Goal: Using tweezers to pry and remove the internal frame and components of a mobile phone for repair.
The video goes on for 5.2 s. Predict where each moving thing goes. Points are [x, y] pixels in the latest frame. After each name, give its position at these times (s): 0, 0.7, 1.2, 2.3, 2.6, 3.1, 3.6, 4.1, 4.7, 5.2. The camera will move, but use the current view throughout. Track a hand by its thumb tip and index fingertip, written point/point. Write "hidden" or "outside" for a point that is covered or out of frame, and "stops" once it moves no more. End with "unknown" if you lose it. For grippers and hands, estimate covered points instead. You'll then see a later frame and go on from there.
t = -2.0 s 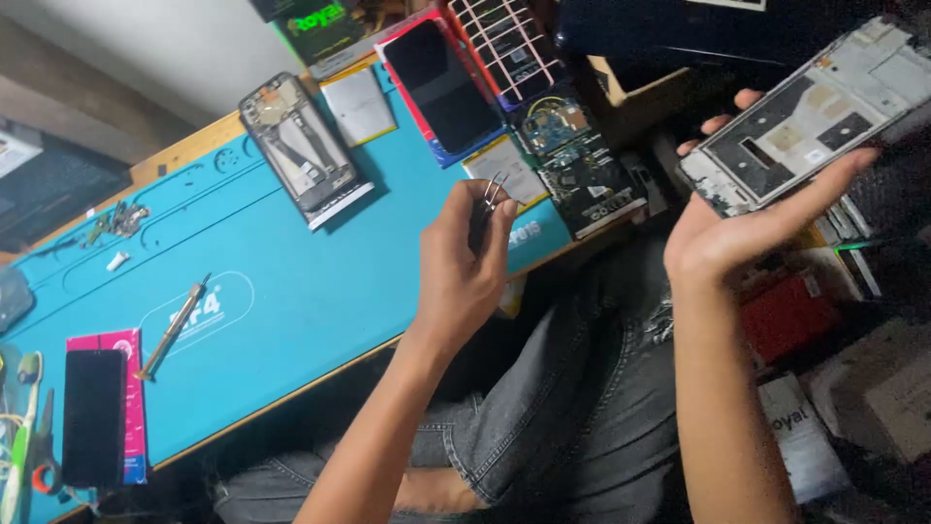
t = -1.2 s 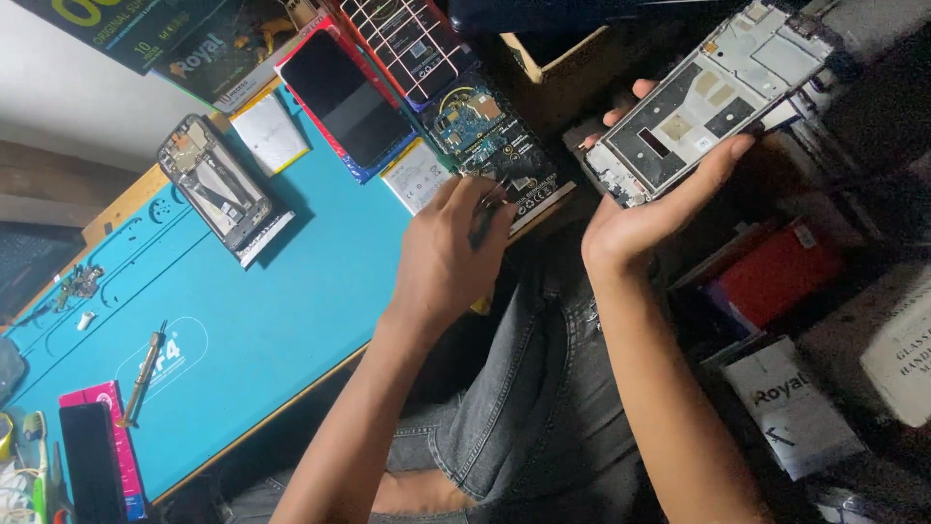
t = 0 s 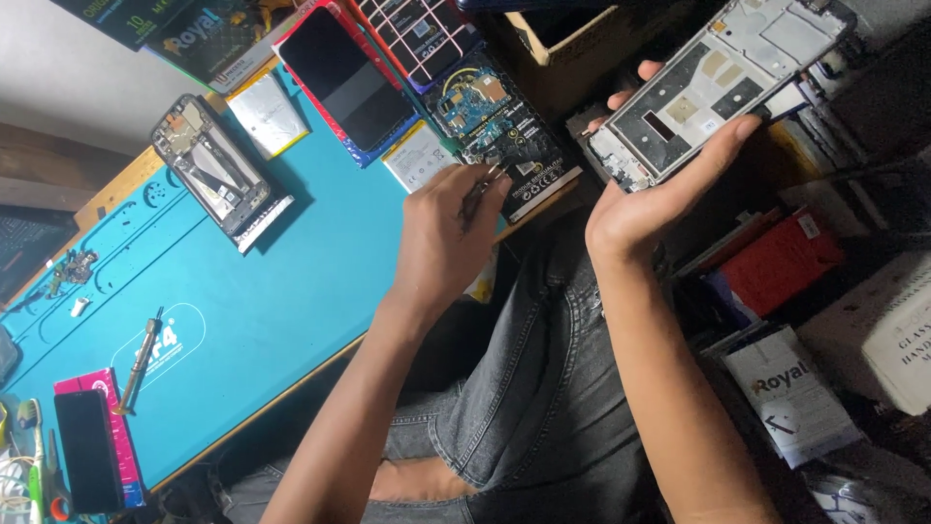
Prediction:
silver phone midframe: [719, 90] [715, 91] [709, 87] [189, 260] [190, 269] [188, 270] [185, 277] [167, 289] [201, 269] [169, 283]
curved metal tweezers: [480, 189] [485, 193] [444, 173] [182, 382] [208, 376] [196, 385] [204, 387] [194, 385] [155, 372] [158, 408]
left hand: [505, 183]/[497, 197] [504, 183]/[494, 210] [469, 172]/[474, 198] [188, 366]/[193, 364] [208, 373]/[214, 372] [199, 383]/[201, 396] [210, 380]/[209, 395] [201, 383]/[198, 392] [150, 373]/[177, 373] [157, 412]/[166, 416]
right hand: [750, 130]/[687, 63] [750, 131]/[685, 59] [743, 134]/[683, 60] [204, 245]/[170, 254] [200, 256]/[172, 267] [198, 258]/[169, 266] [197, 264]/[173, 277] [180, 278]/[156, 291] [207, 319]/[196, 218] [175, 266]/[147, 280]

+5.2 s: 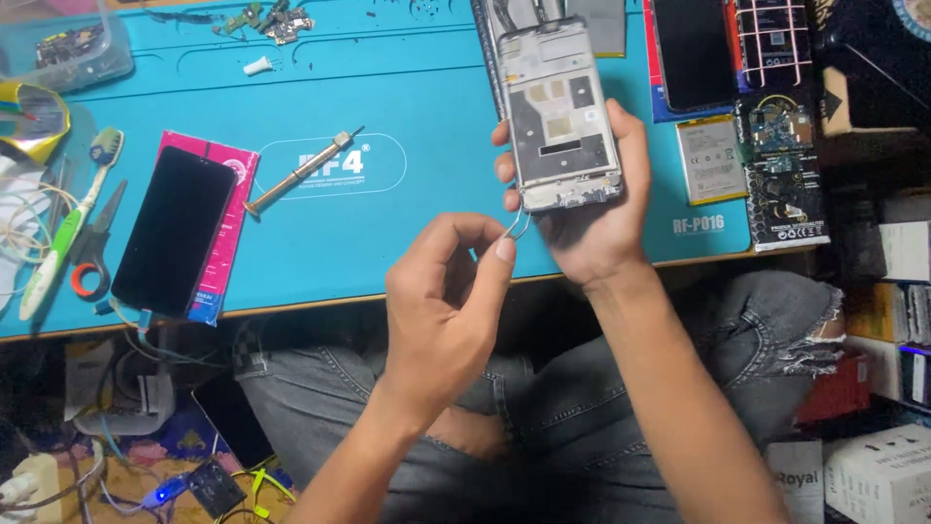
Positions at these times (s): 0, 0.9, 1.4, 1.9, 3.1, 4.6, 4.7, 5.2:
silver phone midframe: [557, 115] [539, 114] [564, 110] [574, 113] stops
curved metal tweezers: [505, 237] [525, 244] [538, 234] [539, 234] [538, 238] [534, 233] [525, 235] [517, 231]
left hand: [504, 241]/[506, 250] [540, 242]/[530, 251] [551, 229]/[540, 248] [558, 230]/[542, 246] [555, 235]/[541, 244] [543, 234]/[530, 241] [542, 231]/[522, 246] [548, 235]/[537, 230]
right hand: [609, 104]/[516, 96] [589, 119]/[501, 114] [608, 120]/[522, 100] [617, 130]/[537, 99] [614, 132]/[532, 106] stops

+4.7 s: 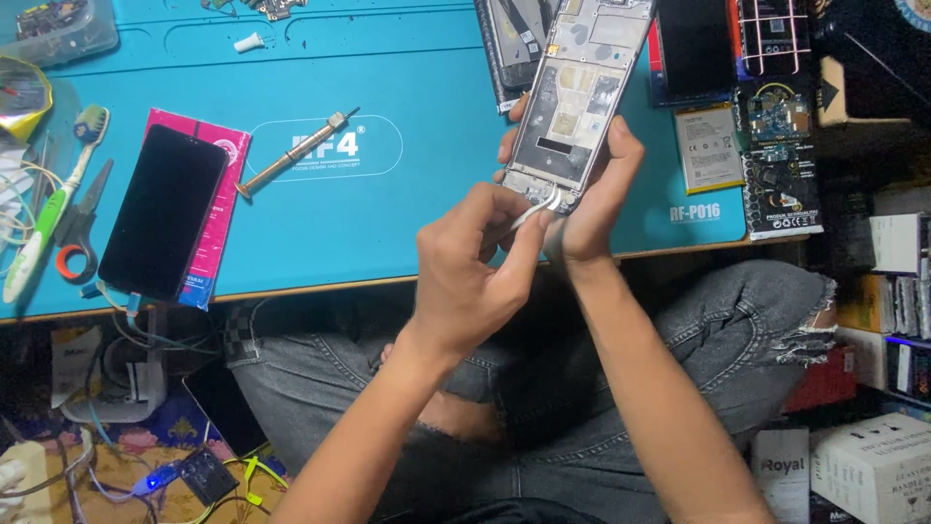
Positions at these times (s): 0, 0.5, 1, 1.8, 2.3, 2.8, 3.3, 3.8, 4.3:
silver phone midframe: [577, 100] [576, 101] [568, 104] outside outside outside outside [588, 121] [559, 100]
curved metal tweezers: [524, 218] [516, 214] [506, 202] [647, 203] [829, 221] [832, 230] [663, 211] [447, 225] [434, 205]
left hand: [541, 215]/[521, 230] [547, 219]/[536, 213] [552, 206]/[541, 215] [706, 217]/[690, 209] [869, 228]/[862, 219] [860, 231]/[855, 221] [679, 216]/[670, 210] [457, 225]/[465, 208] [444, 196]/[455, 191]
right hand: [617, 118]/[535, 93] [614, 117]/[536, 88] [604, 122]/[539, 82] outside outside outside outside/[869, 106] [636, 135]/[556, 103] [593, 130]/[532, 65]

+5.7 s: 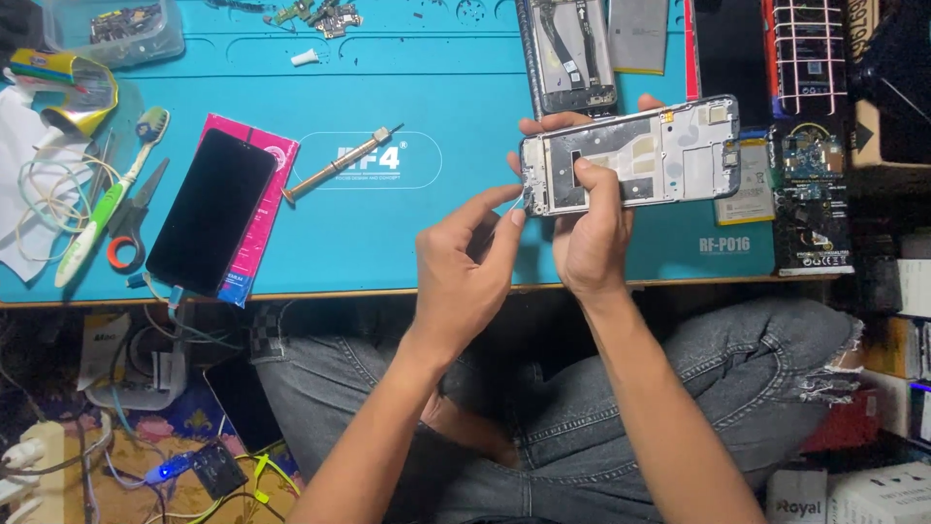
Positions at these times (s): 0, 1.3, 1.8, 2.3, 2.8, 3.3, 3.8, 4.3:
right hand: [578, 159]/[566, 110] [583, 144]/[570, 109] [564, 135]/[559, 131] [567, 130]/[560, 123] [572, 124]/[562, 112] [583, 167]/[635, 99] stops

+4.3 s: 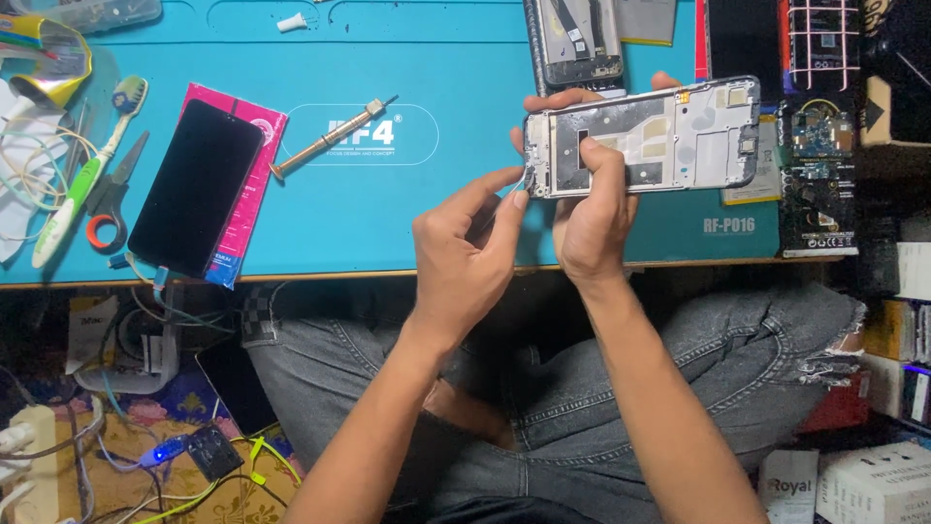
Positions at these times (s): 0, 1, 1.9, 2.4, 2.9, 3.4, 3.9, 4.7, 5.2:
silver phone midframe: [642, 138] [645, 140] [648, 158] [650, 158] [645, 147] [647, 145] [652, 152] stops
left hand: [519, 194]/[528, 179] [522, 193]/[530, 178] [523, 194]/[529, 171] [525, 191]/[528, 168] [520, 189]/[521, 164] [521, 192]/[524, 165] [522, 197]/[508, 198] [519, 193]/[513, 184] [520, 191]/[519, 186]
right hand: [591, 147]/[648, 73] [594, 147]/[650, 74] [576, 131]/[567, 116] [568, 130]/[571, 108] [575, 109]/[557, 98] [594, 145]/[655, 77] [587, 148]/[658, 81] [584, 134]/[574, 85] [581, 135]/[572, 92]

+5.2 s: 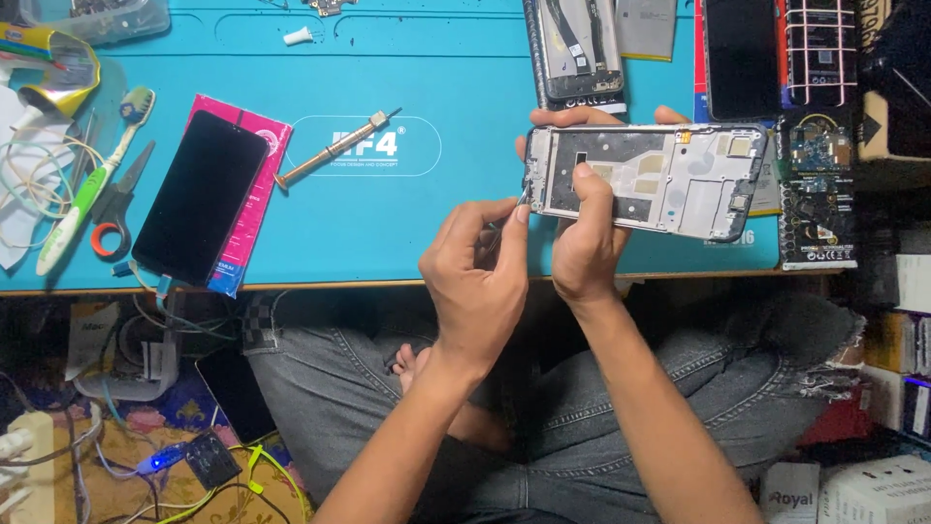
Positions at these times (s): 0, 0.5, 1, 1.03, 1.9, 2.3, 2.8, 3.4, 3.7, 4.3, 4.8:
silver phone midframe: [646, 179] [644, 179] [645, 178] [646, 176] outside outside outside outside outside outside outside
curved metal tweezers: [511, 217] [507, 218] [502, 216] [501, 214] [764, 242] [832, 261] [813, 259] [826, 257] [838, 250] [829, 246] [820, 245]
left hand: [518, 209]/[518, 204] [515, 207]/[517, 206] [507, 204]/[513, 207] [505, 203]/[510, 206] [778, 239]/[761, 254] [865, 255]/[854, 266] [840, 252]/[827, 258] [850, 264]/[837, 260] [857, 257]/[853, 249] [836, 248]/[856, 226] [828, 249]/[845, 231]
right hand: [579, 158]/[570, 115] [578, 156]/[569, 114] [580, 157]/[569, 118] [586, 155]/[580, 114] outside outside outside outside outside outside outside

